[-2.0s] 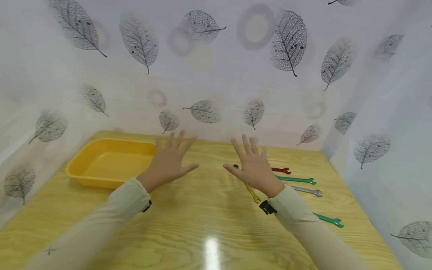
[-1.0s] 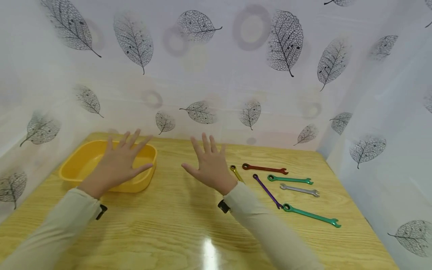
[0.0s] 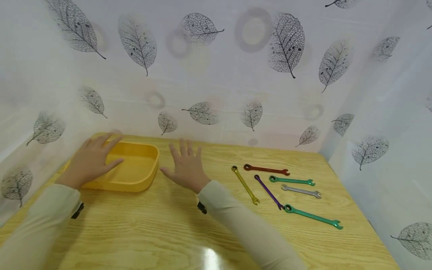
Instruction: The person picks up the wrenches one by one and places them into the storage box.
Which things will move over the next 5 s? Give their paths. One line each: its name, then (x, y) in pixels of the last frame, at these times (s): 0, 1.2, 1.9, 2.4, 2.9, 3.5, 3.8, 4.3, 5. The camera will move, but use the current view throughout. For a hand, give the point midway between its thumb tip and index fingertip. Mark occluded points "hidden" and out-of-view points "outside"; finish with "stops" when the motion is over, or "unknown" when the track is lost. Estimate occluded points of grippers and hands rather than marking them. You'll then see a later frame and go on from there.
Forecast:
yellow plastic storage box: (113, 166) (113, 166) (113, 166) (115, 165) (115, 166) (120, 166) (129, 165) (149, 164) (168, 165)
left hand: (122, 149) (102, 151) (100, 153) (97, 151) (82, 152) (85, 159) (94, 159) (114, 158) (131, 159)
right hand: (165, 156) (135, 156) (139, 159) (146, 158) (153, 158) (162, 166) (170, 165) (189, 167) (208, 170)

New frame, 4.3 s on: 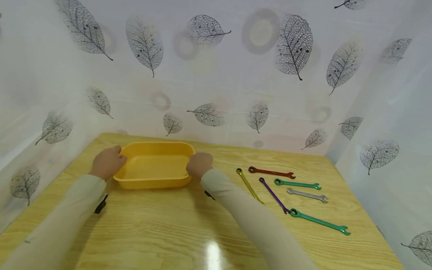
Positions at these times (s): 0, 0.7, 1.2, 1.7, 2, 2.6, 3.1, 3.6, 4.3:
yellow plastic storage box: (155, 165) (173, 166) (182, 171) (187, 178) (189, 181) (194, 191) (196, 196) stops
left hand: (119, 159) (137, 160) (146, 163) (148, 174) (149, 178) (155, 182) (156, 186) (159, 178) (171, 168)
right hand: (193, 168) (213, 172) (221, 176) (227, 182) (231, 187) (238, 198) (241, 203) (241, 202) (243, 207)

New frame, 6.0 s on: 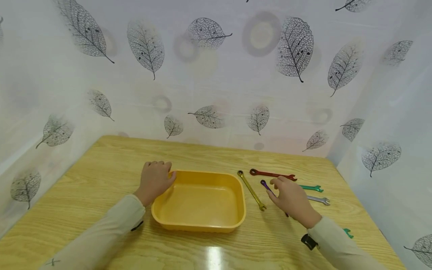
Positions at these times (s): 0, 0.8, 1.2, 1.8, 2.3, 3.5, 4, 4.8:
right hand: (269, 190) (272, 193) (273, 196) (274, 201) (275, 203) (275, 203) (275, 202) (278, 195)

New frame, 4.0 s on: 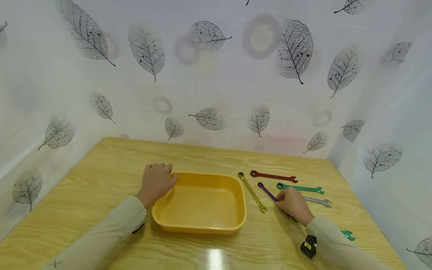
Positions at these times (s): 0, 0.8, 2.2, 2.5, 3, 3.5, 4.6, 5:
purple wrench: (275, 200) (276, 193) (278, 171) (269, 168) (254, 167) (237, 166) (211, 174) (204, 177)
right hand: (276, 203) (279, 197) (284, 174) (275, 172) (260, 171) (242, 169) (214, 176) (207, 179)

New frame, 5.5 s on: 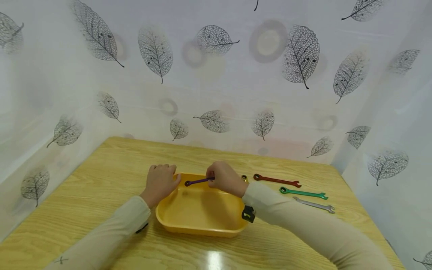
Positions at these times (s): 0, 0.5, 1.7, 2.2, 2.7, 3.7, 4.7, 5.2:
purple wrench: (205, 180) (200, 183) (199, 186) (200, 187) (201, 188) (202, 191) stops
right hand: (207, 182) (203, 186) (199, 189) (202, 189) (204, 187) (204, 188) stops

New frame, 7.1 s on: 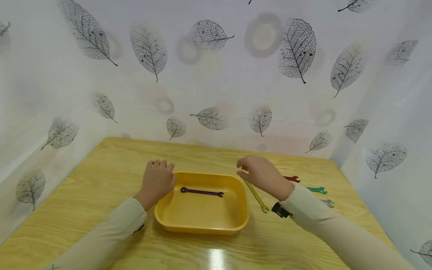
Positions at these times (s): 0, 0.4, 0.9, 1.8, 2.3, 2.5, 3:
right hand: (237, 173) (255, 176) (255, 176) (251, 184) (250, 187) stops

